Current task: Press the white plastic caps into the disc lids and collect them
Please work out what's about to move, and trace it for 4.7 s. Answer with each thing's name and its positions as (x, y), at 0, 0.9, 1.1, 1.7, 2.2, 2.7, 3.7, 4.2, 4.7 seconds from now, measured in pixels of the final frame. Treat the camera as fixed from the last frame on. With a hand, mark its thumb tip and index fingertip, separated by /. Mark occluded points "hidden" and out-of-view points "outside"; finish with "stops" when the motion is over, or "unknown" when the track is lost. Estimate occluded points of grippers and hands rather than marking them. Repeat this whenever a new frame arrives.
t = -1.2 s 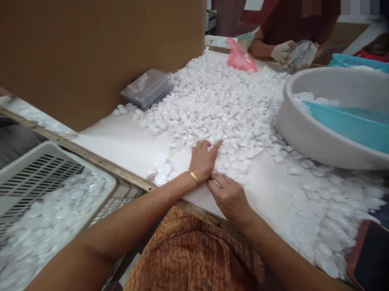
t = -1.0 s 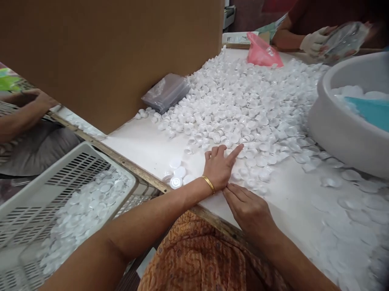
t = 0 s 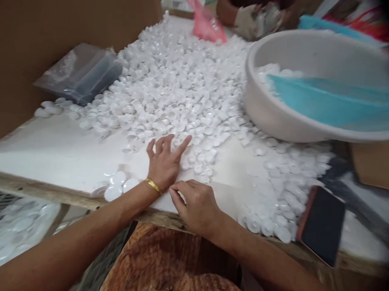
white disc lid: hidden (256, 189) (260, 189) (169, 174) (182, 185) (180, 181) hidden hidden hidden
left hand: (178, 154)/(190, 138) (176, 179)/(180, 180) (178, 180)/(182, 181) (164, 164)/(172, 178) (180, 182)/(183, 178) (180, 183)/(182, 178) (215, 169)/(215, 145) (161, 155)/(170, 140) (125, 151)/(125, 146)
right hand: (174, 191)/(173, 194) (263, 197)/(251, 187) (269, 188)/(262, 190) (180, 181)/(171, 180) (192, 193)/(183, 187) (192, 201)/(181, 188) (199, 190)/(204, 181) (266, 210)/(262, 206) (253, 213)/(252, 204)

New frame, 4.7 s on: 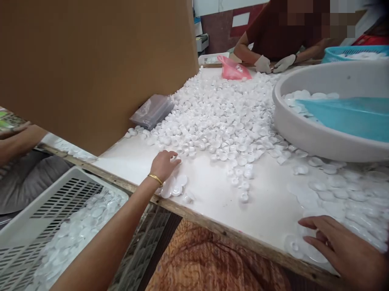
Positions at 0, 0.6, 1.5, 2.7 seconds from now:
white disc lid: (307, 231) (249, 189) (242, 187) hidden
small white plastic cap: (176, 159) (190, 171) (221, 196) hidden
left hand: (178, 159)/(177, 156) (220, 179)/(223, 178) (217, 190)/(224, 183) (231, 166)/(233, 155)
right hand: (303, 237)/(301, 228) (254, 188)/(251, 182) (249, 187)/(245, 188) (231, 204)/(226, 202)

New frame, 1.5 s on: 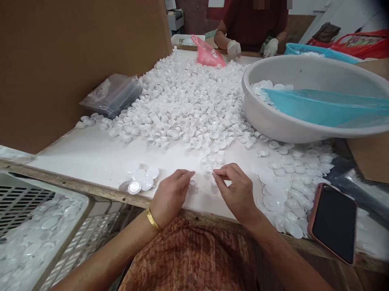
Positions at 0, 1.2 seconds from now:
left hand: (187, 180)/(195, 172) (201, 154)/(203, 143)
right hand: (217, 173)/(213, 174) (201, 191)/(197, 190)

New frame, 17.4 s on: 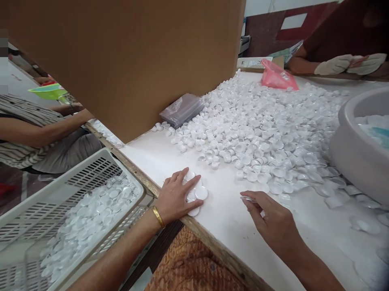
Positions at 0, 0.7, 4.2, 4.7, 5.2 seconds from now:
bunch of assembled white lids: (194, 192) (190, 195) hidden (200, 192) (201, 184)
white disc lid: (248, 198) (242, 203) hidden (213, 199) (215, 185)
left hand: (202, 202)/(200, 177) (171, 182)/(177, 180) (200, 205)/(207, 186) (202, 206)/(206, 182) (204, 188)/(208, 171)

